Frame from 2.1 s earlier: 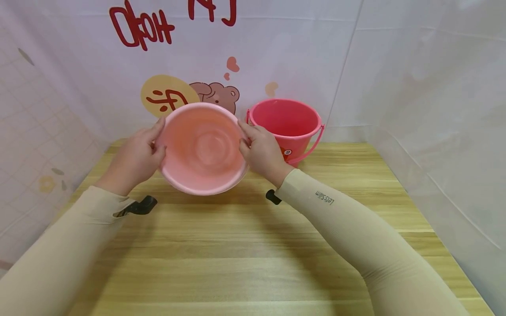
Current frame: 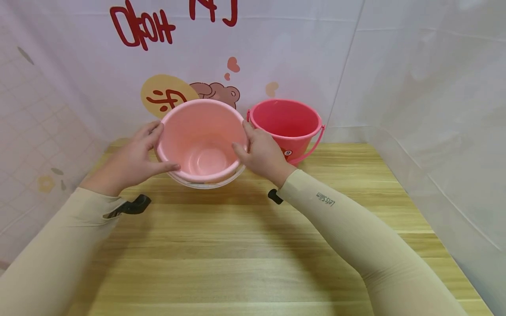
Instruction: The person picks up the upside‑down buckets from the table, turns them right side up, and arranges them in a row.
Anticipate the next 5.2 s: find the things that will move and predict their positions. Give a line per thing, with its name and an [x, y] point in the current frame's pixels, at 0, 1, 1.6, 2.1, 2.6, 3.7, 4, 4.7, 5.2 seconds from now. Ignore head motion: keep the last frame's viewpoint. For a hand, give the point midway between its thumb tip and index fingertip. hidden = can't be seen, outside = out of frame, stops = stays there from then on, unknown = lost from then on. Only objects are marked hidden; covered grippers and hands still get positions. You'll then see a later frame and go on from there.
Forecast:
left hand: [171, 144] [174, 144] [175, 140] [175, 137] [178, 134] [184, 129] unknown
right hand: [236, 131] [231, 139] [228, 138] [227, 135] [230, 132] [228, 130] [228, 129] stops

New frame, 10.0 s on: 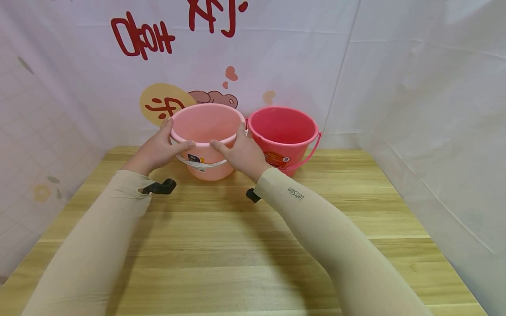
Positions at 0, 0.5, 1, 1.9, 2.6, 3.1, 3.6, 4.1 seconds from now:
left hand: [184, 128] [185, 131] [203, 149] [237, 191] [240, 197] [240, 198] unknown
right hand: [227, 129] [225, 131] [234, 152] [265, 180] [265, 189] unknown

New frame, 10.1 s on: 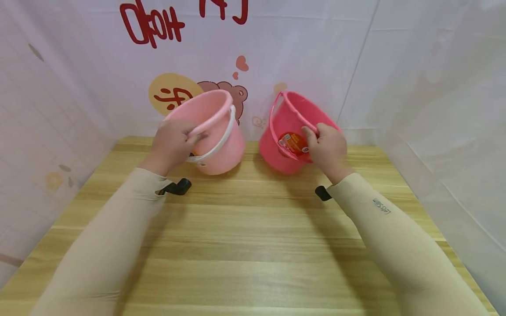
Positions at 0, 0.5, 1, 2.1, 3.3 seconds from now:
light pink bucket with white handle: [207, 133] [202, 122] [207, 131] [205, 141] [212, 145]
dark pink bucket: [296, 133] [301, 136] [290, 148] [288, 149] [285, 150]
left hand: [198, 138] [162, 115] [178, 135] [178, 154] [183, 148]
right hand: [311, 135] [344, 129] [314, 150] [313, 165] [307, 163]

